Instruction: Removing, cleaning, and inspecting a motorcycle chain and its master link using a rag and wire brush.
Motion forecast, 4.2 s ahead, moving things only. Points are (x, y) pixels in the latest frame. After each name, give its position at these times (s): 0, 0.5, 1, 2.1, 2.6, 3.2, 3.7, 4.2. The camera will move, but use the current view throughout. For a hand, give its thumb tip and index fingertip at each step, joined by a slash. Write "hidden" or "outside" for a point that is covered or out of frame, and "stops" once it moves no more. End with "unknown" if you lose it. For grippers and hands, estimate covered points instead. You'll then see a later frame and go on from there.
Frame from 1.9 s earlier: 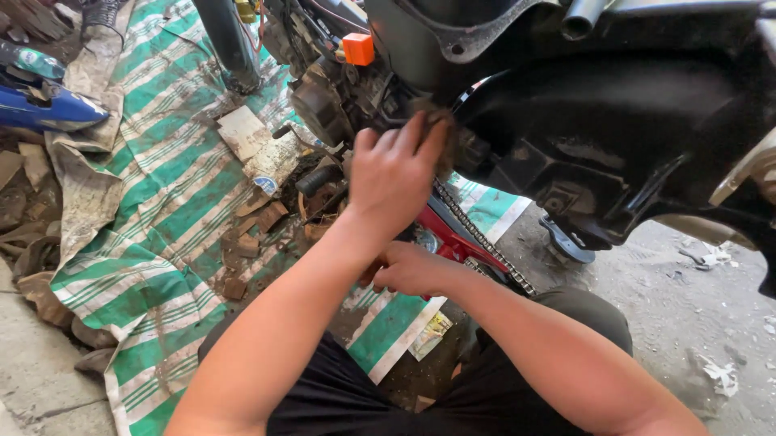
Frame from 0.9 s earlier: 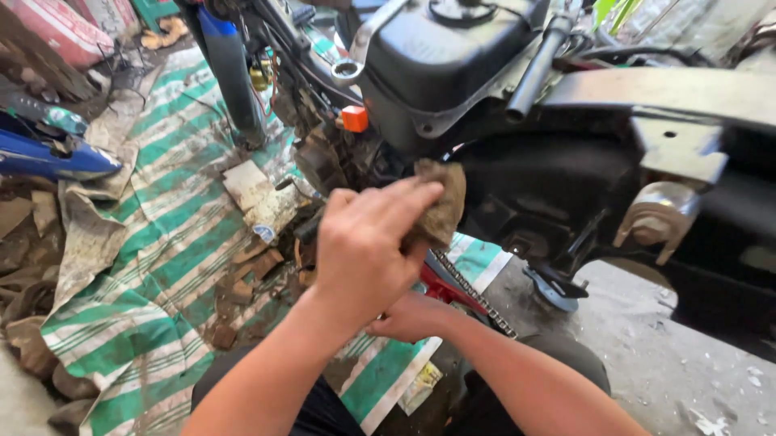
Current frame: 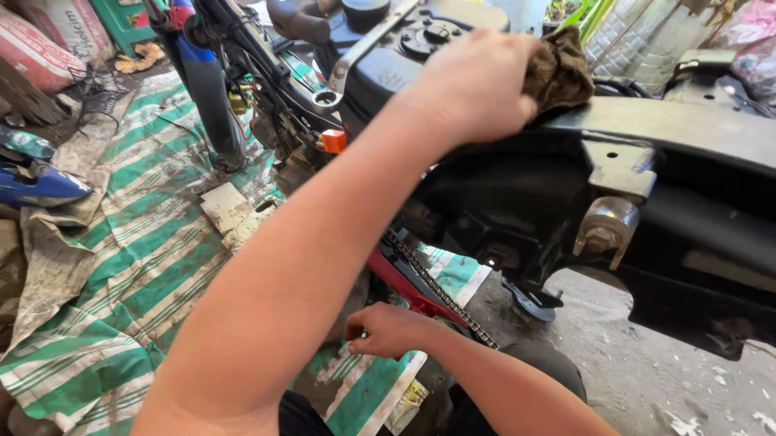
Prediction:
brown rag: (558, 73) (495, 109) stops
dark tubular socket wrench: hidden hidden hidden (392, 16) (389, 37) hidden hidden hidden
left hand: (519, 100)/(526, 59) (497, 59)/(507, 25) (479, 118)/(474, 100) (374, 34)/(362, 38) (382, 67)/(360, 60) (221, 214)/(217, 199) (369, 320)/(369, 313) (372, 342)/(371, 343)
right hand: (355, 349)/(354, 341) (357, 350)/(356, 343) (356, 349)/(355, 343) (357, 347)/(355, 344) (357, 347)/(357, 342) (357, 384)/(353, 371) (346, 396)/(342, 382) (360, 410)/(344, 391)

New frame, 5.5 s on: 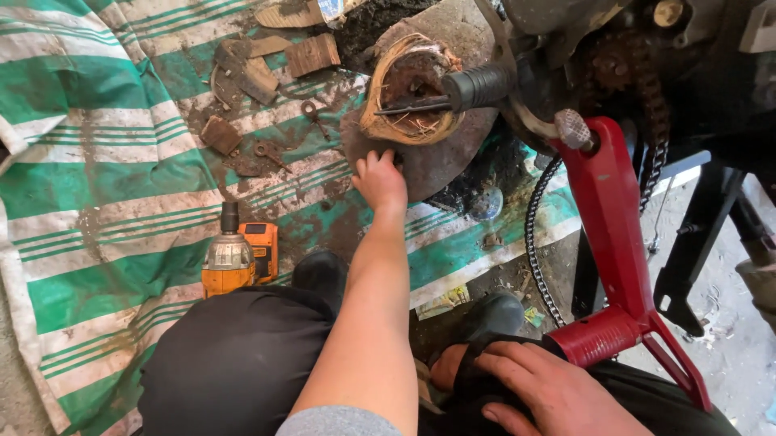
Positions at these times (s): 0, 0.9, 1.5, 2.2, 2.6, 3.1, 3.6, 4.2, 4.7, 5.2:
left hand: (396, 165)/(392, 154) (663, 330)/(701, 311) outside outside outside outside outside outside outside outside
right hand: (494, 416)/(476, 363) (694, 400)/(700, 366) outside outside outside outside outside outside outside outside

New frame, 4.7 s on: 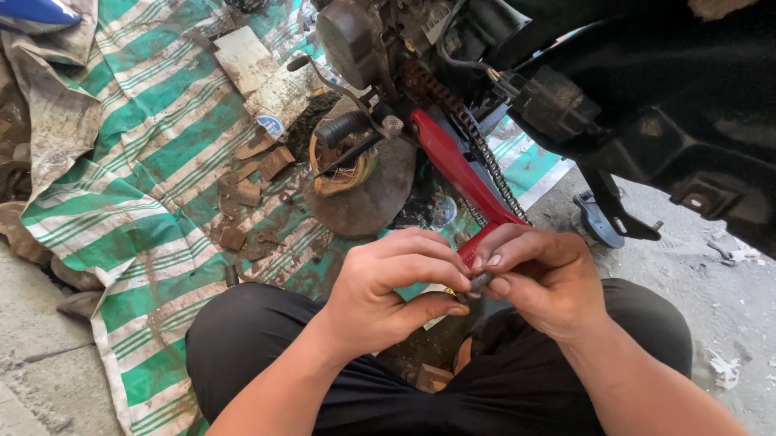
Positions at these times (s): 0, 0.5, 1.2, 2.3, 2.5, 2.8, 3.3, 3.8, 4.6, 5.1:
small metal bolt: (477, 283) (473, 283) (478, 284) (482, 279) (481, 280) (475, 273) (450, 257) (448, 260) (456, 259) hidden
left hand: (467, 317)/(463, 289) (467, 313)/(465, 300) (451, 303)/(474, 304) (453, 295)/(465, 298) (448, 295)/(461, 297) (446, 288)/(455, 277) (450, 282)/(447, 255) (450, 284)/(453, 255) (447, 294)/(448, 281) unknown
right hand: (494, 290)/(497, 267) (487, 289)/(483, 267) (502, 290)/(490, 274) (499, 281)/(490, 260) (500, 281)/(491, 261) (495, 280)/(488, 261) (473, 260)/(468, 242) (476, 259)/(474, 243) (480, 264)/(465, 235) unknown

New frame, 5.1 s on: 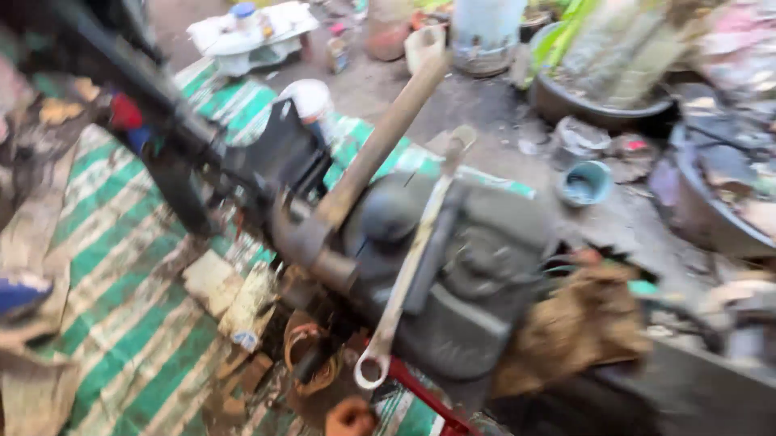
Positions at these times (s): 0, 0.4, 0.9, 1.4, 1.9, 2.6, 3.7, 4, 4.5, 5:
small metal bolt: hidden hidden hidden hidden hidden hidden outside outside (299, 164) (176, 145)

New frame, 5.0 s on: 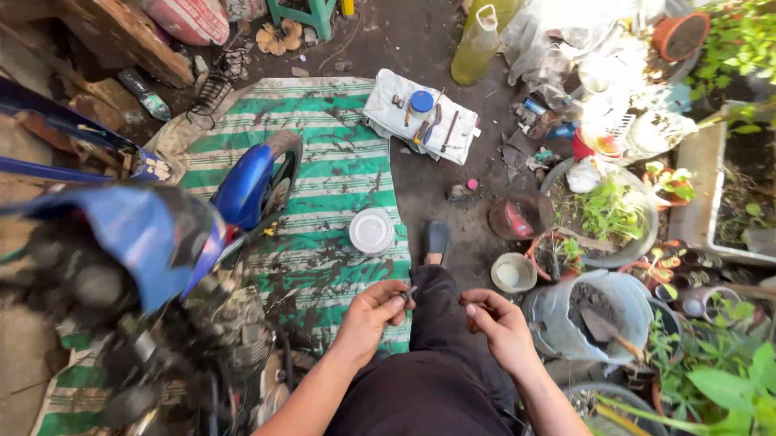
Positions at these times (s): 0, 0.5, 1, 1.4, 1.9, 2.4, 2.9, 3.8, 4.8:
small metal bolt: (407, 294) (428, 196) (391, 282) (369, 293) (424, 235) (549, 182) (661, 250) (666, 250) (667, 286)
wire brush with blue-grey handle: (432, 124) (432, 124) (423, 128) (445, 145) (557, 232) (635, 277) (756, 300) (728, 293) outside
left hand: (398, 303)/(405, 290) (424, 202)/(426, 192) (388, 286)/(386, 277) (373, 292)/(372, 282) (419, 234)/(423, 226) (534, 186)/(544, 179) (648, 246)/(658, 243) (660, 248)/(672, 245) (655, 276)/(664, 272)
right hand: (471, 307)/(463, 297) (433, 177)/(431, 180) (413, 153)/(416, 160) (435, 172)/(439, 182) (553, 267)/(545, 275) (604, 302)/(591, 296) (683, 308)/(655, 294) (656, 311)/(639, 298) (692, 303)/(691, 299)

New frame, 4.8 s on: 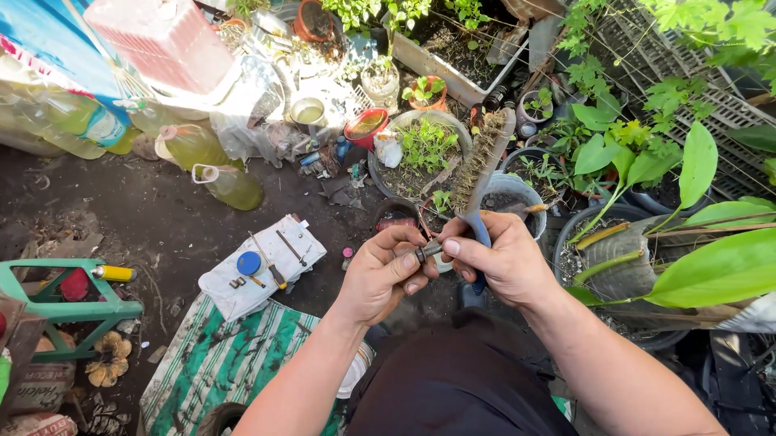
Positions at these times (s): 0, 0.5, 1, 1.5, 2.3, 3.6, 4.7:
small metal bolt: (428, 251) (430, 254) (422, 249) (415, 248) (397, 246) (398, 254) (389, 252)
wire brush with blue-grey handle: (478, 194) (485, 203) (456, 245) (446, 262) (449, 256) (413, 226) (444, 252)
left hand: (416, 252)/(419, 240) (422, 257)/(424, 245) (413, 258)/(414, 248) (407, 260)/(410, 249) (392, 251)/(392, 242) (393, 260)/(391, 250) (387, 258)/(386, 249)
right hand: (449, 246)/(449, 240) (466, 240)/(460, 242) (468, 276)/(449, 280) (472, 289)/(463, 296) (462, 274)/(457, 292) (436, 240)/(426, 266) (463, 266)/(469, 291)

